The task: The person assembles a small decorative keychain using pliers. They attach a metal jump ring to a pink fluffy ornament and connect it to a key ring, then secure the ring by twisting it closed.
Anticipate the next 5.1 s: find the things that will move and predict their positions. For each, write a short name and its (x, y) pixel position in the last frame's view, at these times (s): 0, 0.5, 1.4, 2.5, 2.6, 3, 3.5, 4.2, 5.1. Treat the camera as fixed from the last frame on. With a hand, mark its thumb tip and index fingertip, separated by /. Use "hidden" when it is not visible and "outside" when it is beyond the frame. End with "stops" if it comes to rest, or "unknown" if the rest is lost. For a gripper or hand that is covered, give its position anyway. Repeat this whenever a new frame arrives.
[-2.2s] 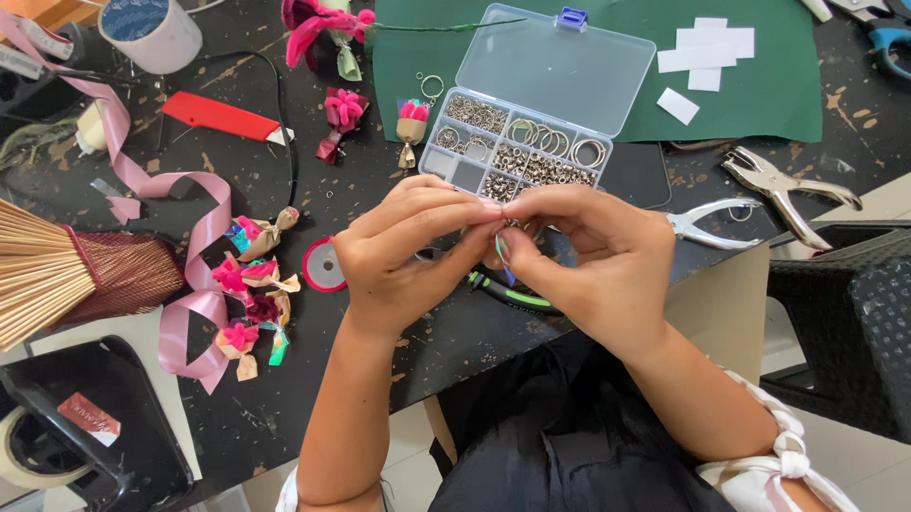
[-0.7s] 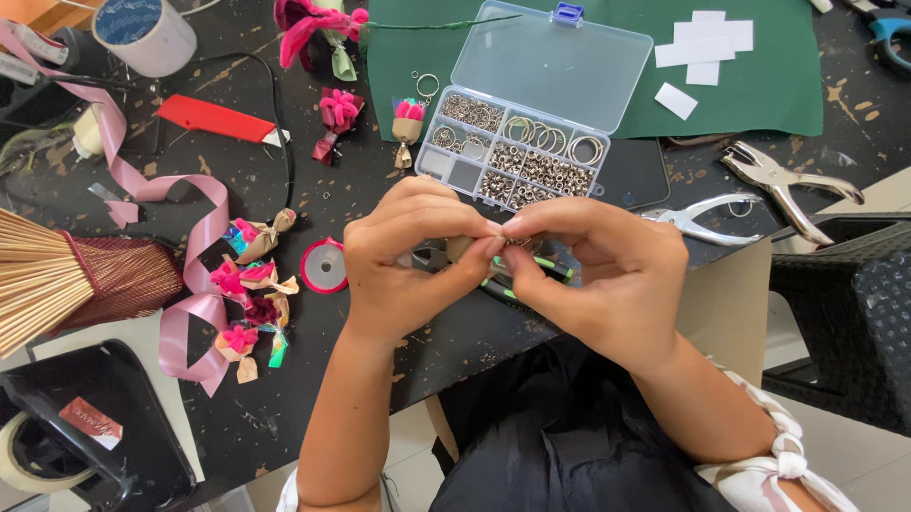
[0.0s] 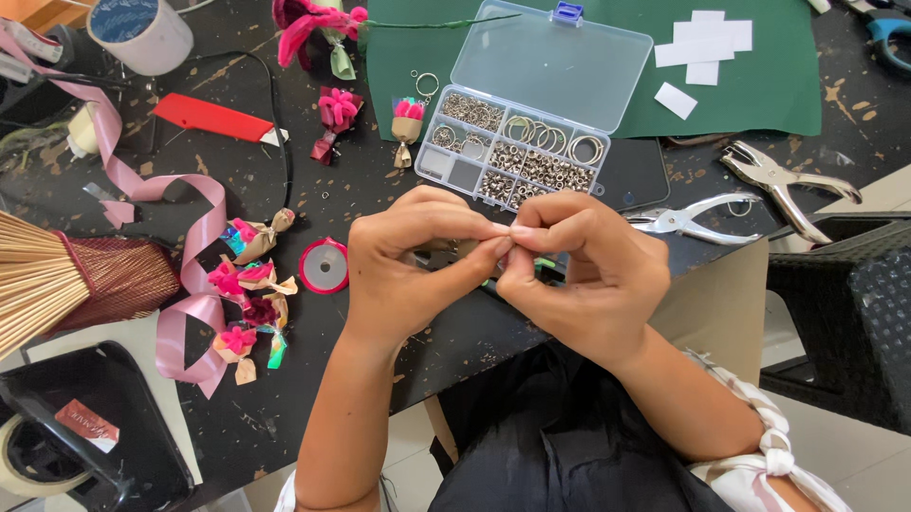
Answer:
pink mini bouquet ornament with key ring: (473, 252) (479, 251) (481, 251) (487, 241) (487, 240) (481, 234) (475, 226) (434, 194) (395, 191)
left hand: (507, 242)/(500, 230) (512, 243)/(507, 233) (513, 233)/(510, 225) (512, 218)/(506, 225) (510, 219)/(509, 223) (503, 212)/(502, 215) (497, 205)/(495, 206) (462, 178)/(459, 173) (433, 167)/(433, 162)
right hand: (515, 241)/(544, 259) (522, 238)/(541, 259) (523, 238)/(534, 230) (525, 217)/(529, 214) (524, 216)/(526, 210) (523, 217)/(531, 204) (511, 216)/(517, 197) (478, 178)/(487, 182) (436, 159)/(425, 166)

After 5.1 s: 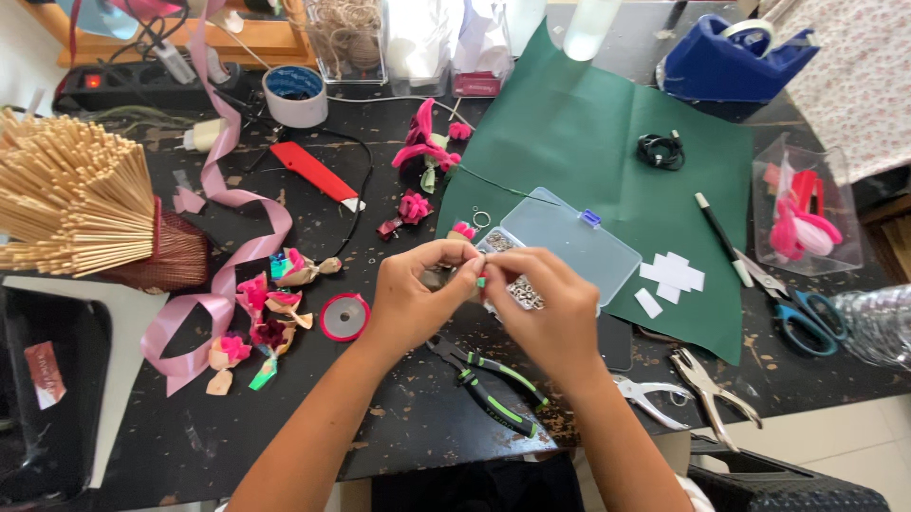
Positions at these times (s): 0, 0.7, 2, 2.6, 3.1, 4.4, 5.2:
pink mini bouquet ornament with key ring: (450, 276) (473, 284) (484, 301) (492, 304) (511, 304) (511, 305) (477, 341)
black and green pliers: (483, 374) (483, 374) (483, 374) (483, 374) (483, 374) (478, 376) (556, 397)
left hand: (481, 271)/(481, 268) (488, 267)/(485, 259) (511, 295)/(514, 293) (518, 294)/(525, 297) (522, 302)/(532, 301) (524, 313)/(525, 316) (483, 339)/(471, 327)
right hand: (490, 267)/(485, 268) (541, 279)/(538, 281) (523, 300)/(527, 301) (540, 296)/(532, 301) (548, 305)/(542, 309) (498, 422)/(526, 405) (579, 408)/(568, 434)

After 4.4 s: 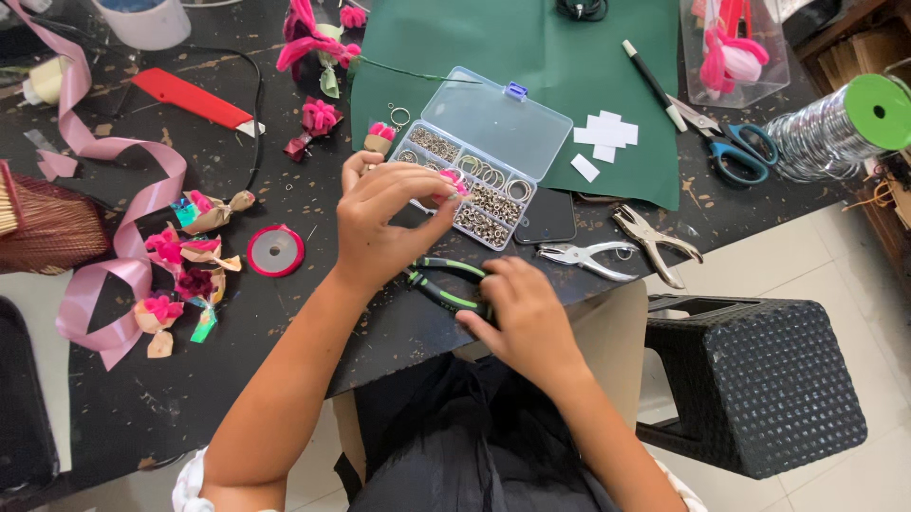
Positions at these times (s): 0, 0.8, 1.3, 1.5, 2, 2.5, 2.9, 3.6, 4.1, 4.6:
pink mini bouquet ornament with key ring: (438, 189) (413, 236) (421, 234) (422, 233) (421, 235) (428, 242) (430, 249) (438, 255) (437, 257) (432, 248)
black and green pliers: (434, 277) (505, 273) (511, 285) (506, 272) (510, 266) (509, 272) (513, 272) (517, 281) (515, 284) (520, 278)
left hand: (457, 196)/(454, 196) (420, 233)/(404, 223) (431, 247)/(419, 247) (431, 252)/(422, 252) (432, 249)/(424, 256) (432, 255)/(422, 264) (433, 257)/(426, 264) (441, 266)/(432, 278) (440, 269)/(427, 279) (437, 254)/(429, 267)
right hand: (462, 315)/(486, 293) (527, 277)/(523, 306) (499, 316)/(520, 312) (497, 306)/(522, 298) (517, 293)/(535, 278) (519, 303)/(537, 283) (528, 310)/(542, 289) (532, 321)/(548, 302) (527, 319)/(542, 296) (543, 311)/(554, 301)

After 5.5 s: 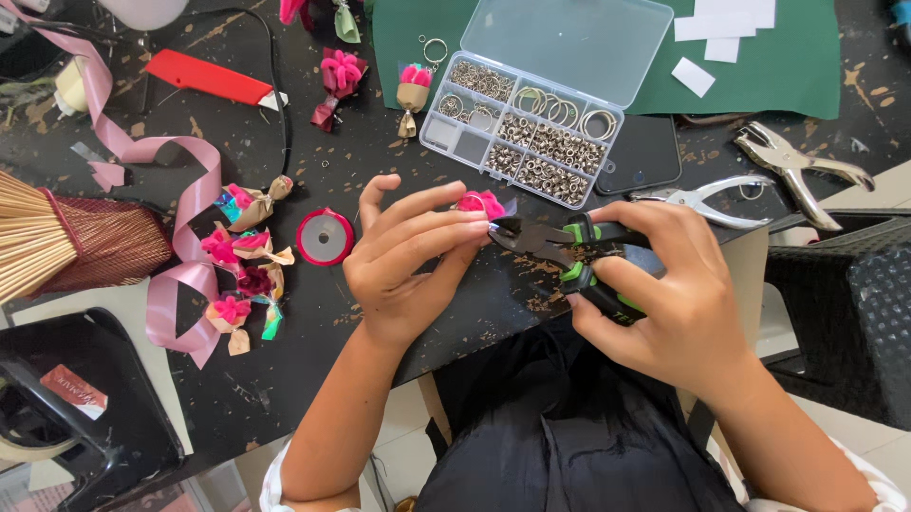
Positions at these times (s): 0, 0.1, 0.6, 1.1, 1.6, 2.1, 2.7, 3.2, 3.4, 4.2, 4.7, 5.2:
pink mini bouquet ornament with key ring: (467, 215) (467, 214) (467, 218) (458, 225) (452, 230) (465, 221) (471, 225) (467, 221) (471, 223) (470, 229) (472, 231) (478, 239)
black and green pliers: (575, 253) (573, 254) (567, 257) (570, 258) (571, 260) (535, 253) (544, 239) (583, 281) (578, 273) (583, 282) stops
left hand: (480, 225)/(482, 235) (477, 222)/(479, 232) (477, 233)/(470, 239) (475, 229)/(472, 236) (482, 219)/(450, 218) (481, 225)/(470, 242) (478, 237)/(466, 254) (486, 245)/(485, 262) (483, 246)/(488, 268) (476, 256)/(494, 275) (480, 258)/(494, 278) (479, 271)/(491, 285)
right hand: (571, 284)/(604, 277) (568, 285)/(603, 279) (564, 281)/(606, 281) (569, 285)/(610, 283) (571, 293)/(595, 283) (529, 268)/(548, 261) (552, 269)/(570, 254) (584, 318)/(614, 306) (577, 307)/(606, 295) (592, 326)/(629, 308) (593, 325)/(628, 303) (575, 331)/(635, 296)

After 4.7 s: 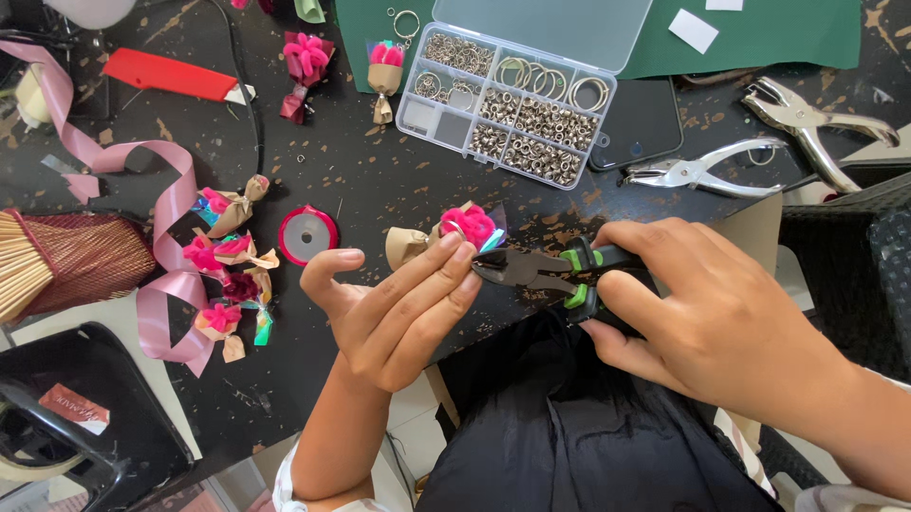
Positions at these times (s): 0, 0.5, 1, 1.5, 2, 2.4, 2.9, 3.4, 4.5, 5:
pink mini bouquet ornament with key ring: (448, 232) (455, 241) (471, 251) (478, 252) (479, 253) (469, 252) (456, 249) (469, 259) (478, 263) (484, 266)
black and green pliers: (575, 277) (579, 280) (596, 284) (601, 281) (603, 283) (593, 285) (560, 293) (563, 283) (570, 285) (571, 285)
left hand: (458, 262)/(476, 282) (459, 275)/(473, 290) (474, 289)/(488, 305) (487, 282)/(495, 300) (485, 287)/(501, 300) (478, 288)/(485, 292) (469, 265)/(465, 264) (464, 270)/(466, 273) (475, 279)/(466, 289) (490, 288)/(470, 292)
right hand: (589, 320)/(625, 296) (570, 327)/(632, 288) (609, 305)/(637, 291) (618, 308)/(644, 287) (629, 288)/(651, 290) (610, 303)/(624, 294) (555, 307)/(584, 308) (558, 293)/(593, 287) (569, 301)/(603, 281) (576, 288)/(606, 283)

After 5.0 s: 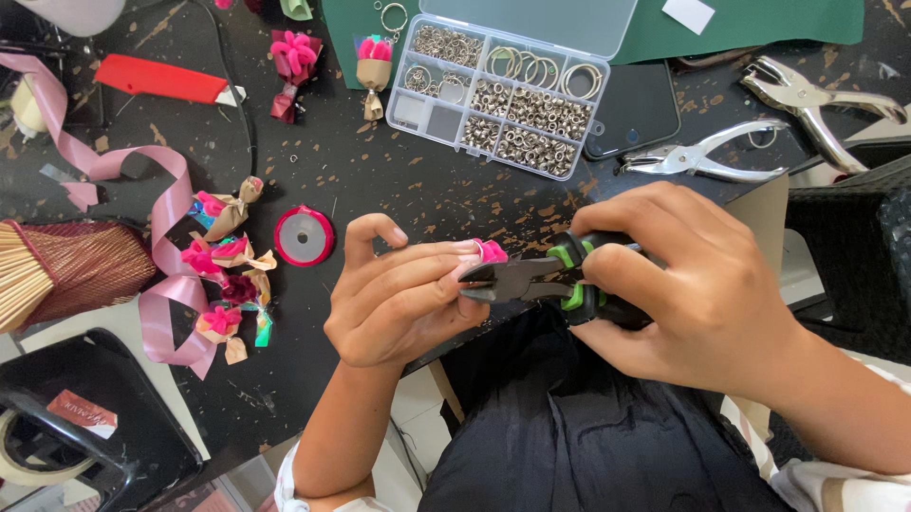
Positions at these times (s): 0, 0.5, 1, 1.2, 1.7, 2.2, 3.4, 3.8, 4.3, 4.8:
black and green pliers: (567, 277) (619, 257) (629, 243) (650, 215) (603, 266) (583, 262) (584, 262) (582, 262) (592, 264) (597, 269)
left hand: (483, 283)/(463, 288) (467, 259)/(458, 266) (472, 261)/(466, 250) (468, 251)/(465, 238) (483, 259)/(475, 257) (478, 263)/(473, 263) (481, 256)/(473, 265) (481, 266)/(474, 275) (491, 270)/(486, 282) (497, 281)/(491, 286)
right hand: (572, 280)/(603, 274) (623, 276)/(666, 268) (642, 271)/(591, 284) (667, 263)/(607, 270) (619, 311)/(651, 297) (599, 299)/(614, 272) (609, 319)/(622, 287) (601, 313)/(618, 280) (618, 320)/(623, 282) (625, 324)/(626, 287)

